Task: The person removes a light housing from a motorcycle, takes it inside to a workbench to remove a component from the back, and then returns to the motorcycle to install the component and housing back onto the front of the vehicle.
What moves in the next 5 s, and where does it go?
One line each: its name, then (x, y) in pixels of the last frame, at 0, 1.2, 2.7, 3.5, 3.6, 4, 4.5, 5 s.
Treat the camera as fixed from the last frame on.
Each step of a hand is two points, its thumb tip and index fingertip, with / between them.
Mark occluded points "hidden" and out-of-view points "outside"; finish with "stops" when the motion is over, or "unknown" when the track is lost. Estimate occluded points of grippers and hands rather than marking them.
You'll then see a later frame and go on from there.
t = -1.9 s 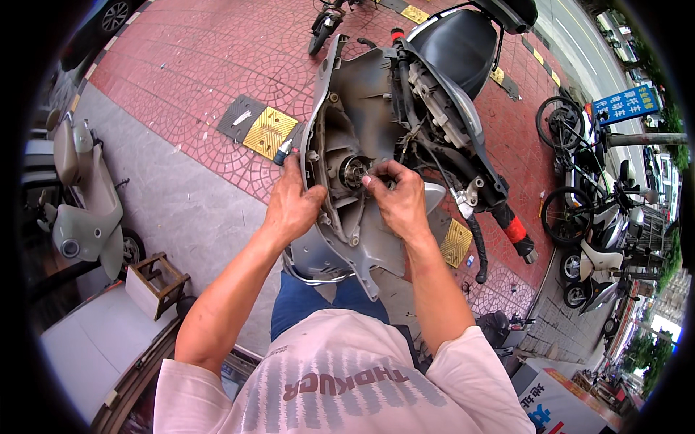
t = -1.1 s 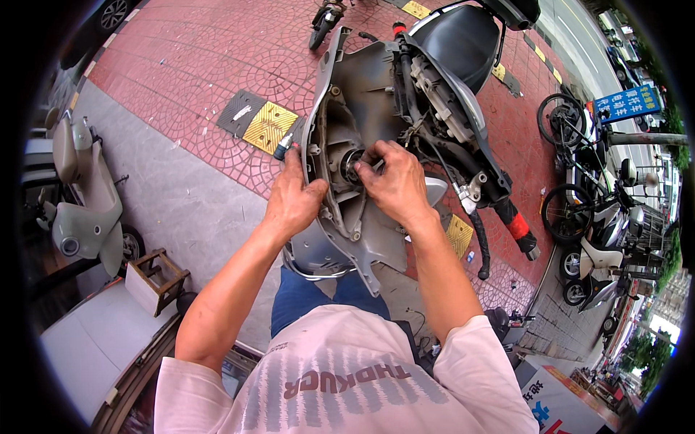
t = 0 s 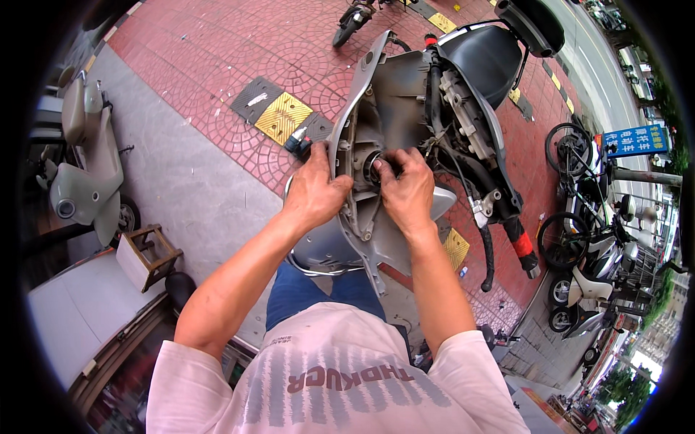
grey headlight housing cowl: (367, 161) (381, 161) (380, 155) (371, 156) (370, 155) (365, 156) stops
left hand: (345, 176)/(325, 150) (359, 157)/(328, 139) (357, 143)/(328, 138) (349, 158)/(325, 146) (347, 159)/(326, 147) (345, 163)/(325, 148) (336, 166)/(325, 141) (333, 164)/(322, 142)
right hand: (381, 163)/(389, 159) (391, 139)/(398, 141) (410, 103)/(411, 122) (376, 192)/(402, 165) (376, 192)/(402, 166) (381, 180)/(403, 151) (378, 176)/(398, 147) (375, 175)/(393, 146)

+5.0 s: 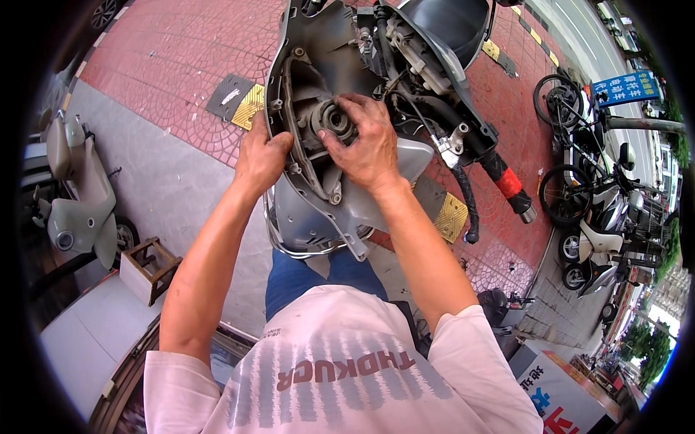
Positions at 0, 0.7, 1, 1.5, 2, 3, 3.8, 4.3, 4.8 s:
round grey rubber dust cap: (335, 120) (329, 122) (326, 122) (328, 122) (327, 122) (325, 121) (328, 128) (318, 131) (318, 129)
left hand: (284, 132)/(274, 114) (278, 140)/(275, 111) (271, 143)/(271, 109) (275, 143)/(279, 116) (279, 142)/(277, 114) (283, 139)/(276, 114) (285, 148)/(275, 119) (289, 146)/(281, 111) (278, 150)/(274, 114)
right hand: (326, 132)/(340, 99) (336, 147)/(349, 100) (348, 141)/(340, 99) (353, 132)/(332, 98) (294, 121)/(307, 86) (337, 135)/(329, 106) (340, 110)/(346, 109) (320, 113)/(344, 107) (331, 116)/(336, 110)

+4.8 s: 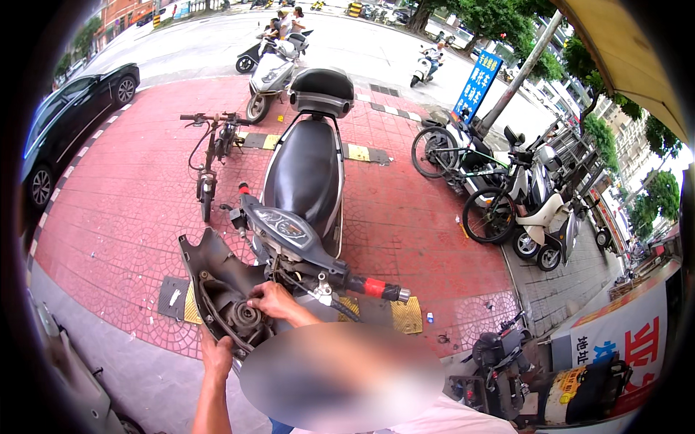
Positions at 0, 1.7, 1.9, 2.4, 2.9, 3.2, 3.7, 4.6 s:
wired bulb connector plug: (253, 303) (270, 316) (267, 314) (271, 310) (265, 306) (264, 305) (265, 301) (266, 298)
right hand: (249, 303)/(252, 296) (275, 326)/(267, 309) (272, 323)/(265, 305) (269, 318)/(265, 298) (265, 315)/(266, 296) (264, 312)/(261, 293) stops

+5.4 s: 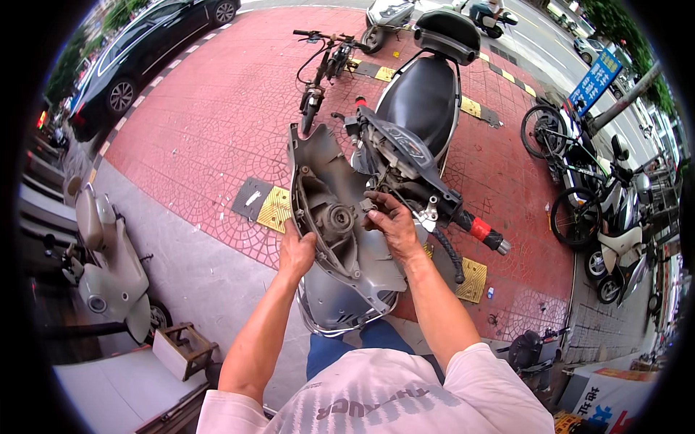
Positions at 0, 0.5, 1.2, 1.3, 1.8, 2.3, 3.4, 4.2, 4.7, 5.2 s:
grey headlight housing cowl: (330, 215) (335, 217) (333, 214) (335, 213) (335, 212) (329, 212) (327, 210) (327, 209) (310, 206) (304, 204)
round grey rubber dust cap: (339, 218) (342, 219) (339, 217) (341, 217) (343, 218) (339, 219) (336, 218) (335, 219) (320, 218) (312, 217)
wired bulb connector plug: (367, 206) (358, 216) (348, 212) (352, 213) (353, 215) (349, 216) (348, 217) (347, 216) (334, 214) (327, 212)
left hand: (309, 233)/(296, 220) (316, 232)/(295, 219) (321, 232)/(301, 223) (322, 232)/(303, 224) (321, 237)/(300, 219) (313, 237)/(298, 221) (316, 237)/(302, 219) (316, 238)/(298, 218) (297, 237)/(290, 212) (294, 235)/(285, 216)
right hand: (370, 213)/(366, 196) (357, 221)/(359, 211) (350, 216)/(349, 207) (352, 218)/(351, 209) (351, 212)/(381, 204) (347, 212)/(350, 218) (346, 214)/(348, 217) (344, 213)/(342, 214) (331, 212)/(336, 212) (327, 209)/(333, 209)

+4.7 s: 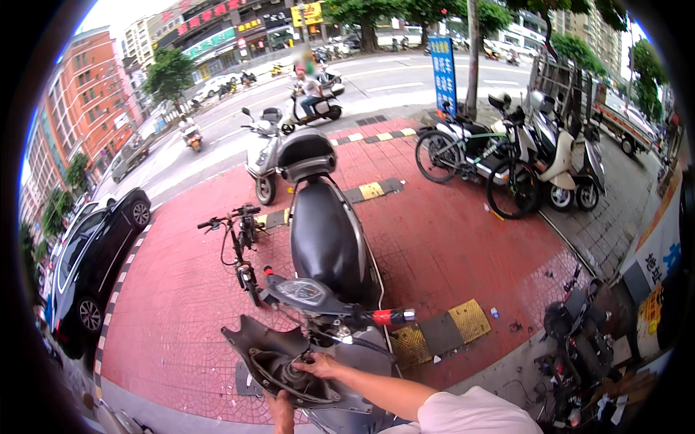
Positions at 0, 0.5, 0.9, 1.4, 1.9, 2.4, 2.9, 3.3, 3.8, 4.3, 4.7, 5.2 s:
grey headlight housing cowl: (280, 367) (275, 367) (288, 362) (282, 371) (284, 370) (297, 362) stops
round grey rubber dust cap: (293, 371) (287, 373) (300, 365) (295, 374) (297, 372) (304, 360) stops
wired bulb connector plug: (299, 363) (293, 365) (305, 354) (301, 366) (303, 362) (306, 357) (302, 356) (302, 356) (302, 355) (302, 357) (302, 353) (306, 349)
left hand: (285, 392)/(270, 377) (282, 392)/(268, 382) (293, 385)/(275, 380) (290, 397)/(272, 385) (292, 395)/(270, 390) (300, 382)/(273, 382) (300, 377)/(272, 378) stops
right hand: (292, 365)/(302, 360) (289, 364)/(299, 359) (299, 357)/(310, 350) (296, 367)/(312, 358) (301, 365)/(314, 352) (316, 360)/(302, 347) (311, 358)/(301, 351) (310, 354)/(301, 351) (310, 354)/(303, 352) (310, 353)/(303, 353) (309, 356)/(299, 348) (309, 352)/(302, 342)

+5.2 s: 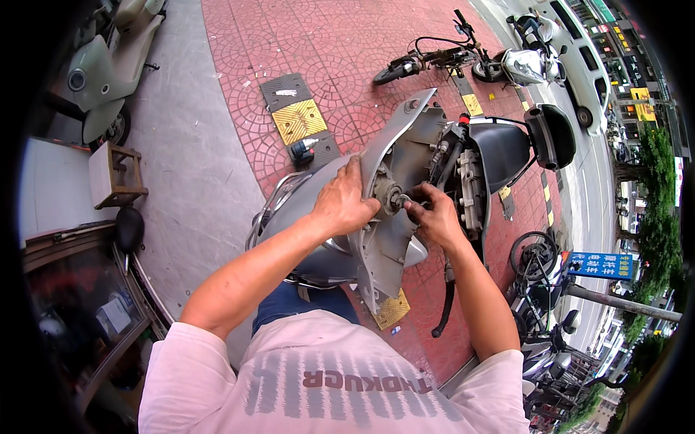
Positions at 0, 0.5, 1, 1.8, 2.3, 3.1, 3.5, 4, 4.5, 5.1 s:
grey headlight housing cowl: (384, 194) (385, 196) (385, 195) (385, 194) (389, 187) (348, 176) (327, 169) (358, 195) stops
round grey rubber dust cap: (391, 199) (392, 200) (392, 200) (391, 199) (394, 191) (352, 180) (330, 182) (361, 205) stops
wired bulb connector plug: (405, 200) (403, 201) (402, 201) (400, 202) (402, 194) (355, 183) (359, 193) (365, 207) stops
left hand: (369, 200)/(348, 156) (370, 202)/(348, 158) (369, 203)/(346, 158) (372, 203)/(349, 159) (377, 180)/(354, 145) (322, 175)/(320, 151) (307, 182)/(304, 156) (335, 215)/(325, 177) (342, 215)/(327, 182) (336, 215)/(311, 184)
right hand: (404, 206)/(411, 192) (403, 197)/(401, 205) (400, 200)/(400, 208) (402, 204)/(416, 200) (416, 294)/(437, 275) (461, 267)/(463, 262) (415, 204)/(408, 196) (397, 174)/(389, 168) (389, 172)/(381, 168) (392, 169)/(385, 165)

